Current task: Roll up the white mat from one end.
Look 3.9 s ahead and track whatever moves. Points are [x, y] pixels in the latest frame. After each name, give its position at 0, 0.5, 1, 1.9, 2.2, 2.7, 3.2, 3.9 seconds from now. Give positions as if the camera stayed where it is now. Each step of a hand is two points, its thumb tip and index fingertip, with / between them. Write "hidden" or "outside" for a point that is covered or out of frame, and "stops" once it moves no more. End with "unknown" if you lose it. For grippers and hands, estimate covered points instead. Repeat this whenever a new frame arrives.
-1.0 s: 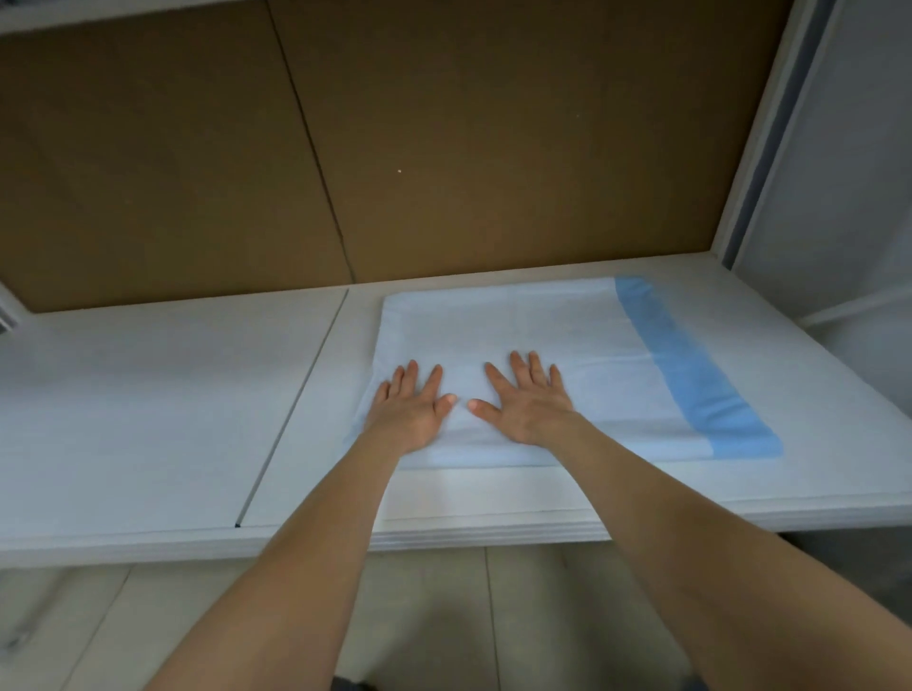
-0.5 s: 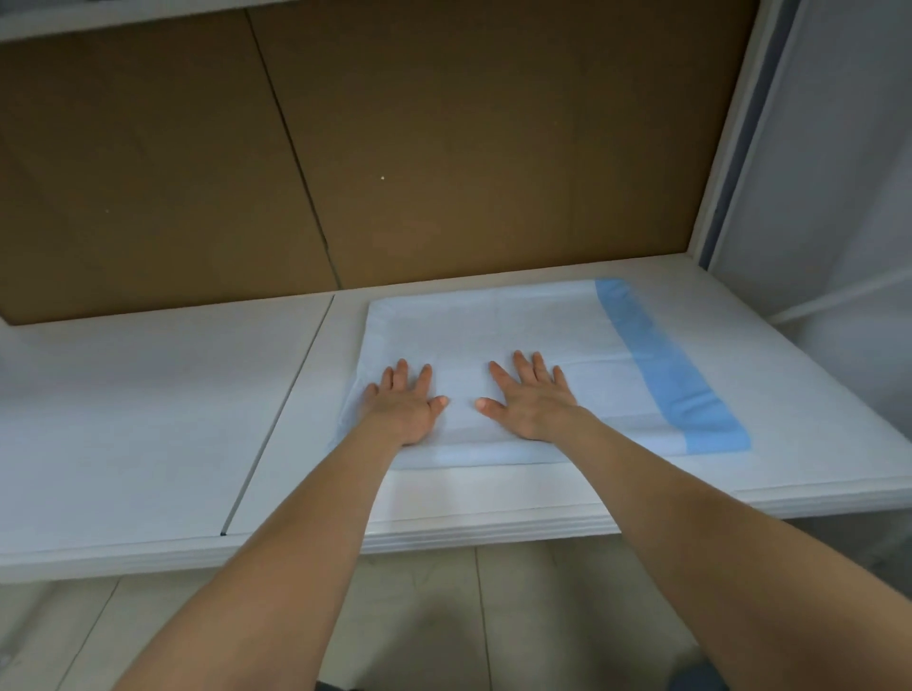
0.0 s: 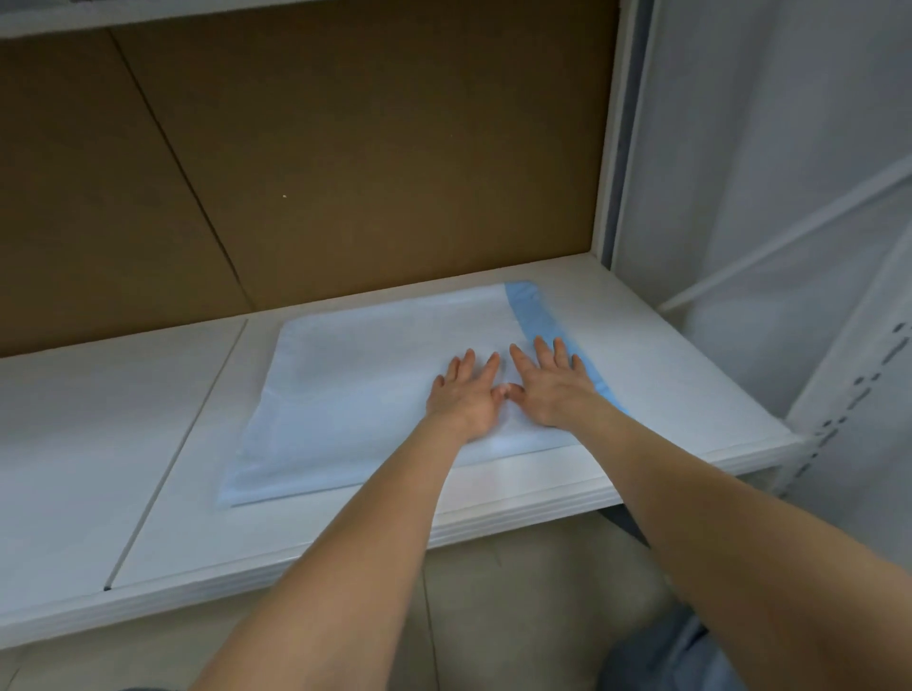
white mat with blue stripe: [420, 382] [428, 380] [423, 390] [424, 388] [424, 387] [428, 383] [433, 376] [440, 374]
left hand: [503, 382]/[493, 350] [503, 388]/[494, 362] [471, 436]/[470, 410] [389, 447]/[387, 446] [306, 458]/[303, 469] [356, 476]/[359, 438] [353, 465]/[364, 436] [324, 422]/[326, 406]
right hand: [502, 381]/[514, 341] [510, 378]/[514, 348] [474, 428]/[471, 408] [498, 422]/[515, 435] [527, 415]/[549, 430] [471, 460]/[464, 424] [487, 437]/[470, 429] [472, 397]/[486, 375]

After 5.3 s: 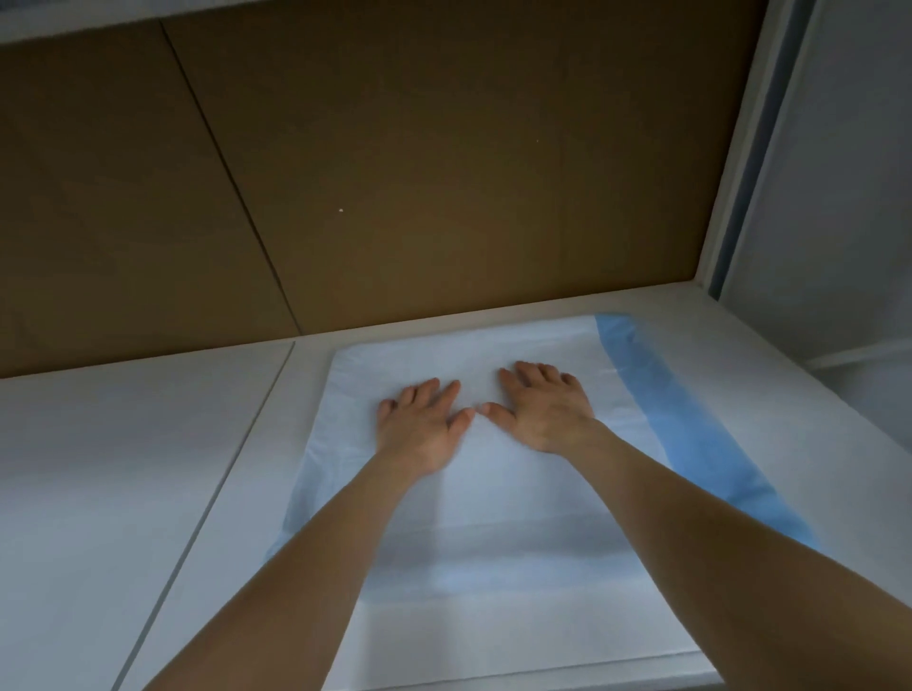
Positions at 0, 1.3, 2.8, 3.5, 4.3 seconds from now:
white mat with blue stripe: [513, 442] [513, 442] [513, 442] [504, 464] [507, 462]
left hand: [466, 405]/[453, 374] [472, 371]/[454, 347] [410, 460]/[389, 423] [475, 581]/[470, 521] [434, 574]/[424, 531]
right hand: [483, 400]/[499, 364] [536, 367]/[553, 337] [545, 441]/[568, 400] [547, 594]/[551, 513] [599, 558]/[597, 517]

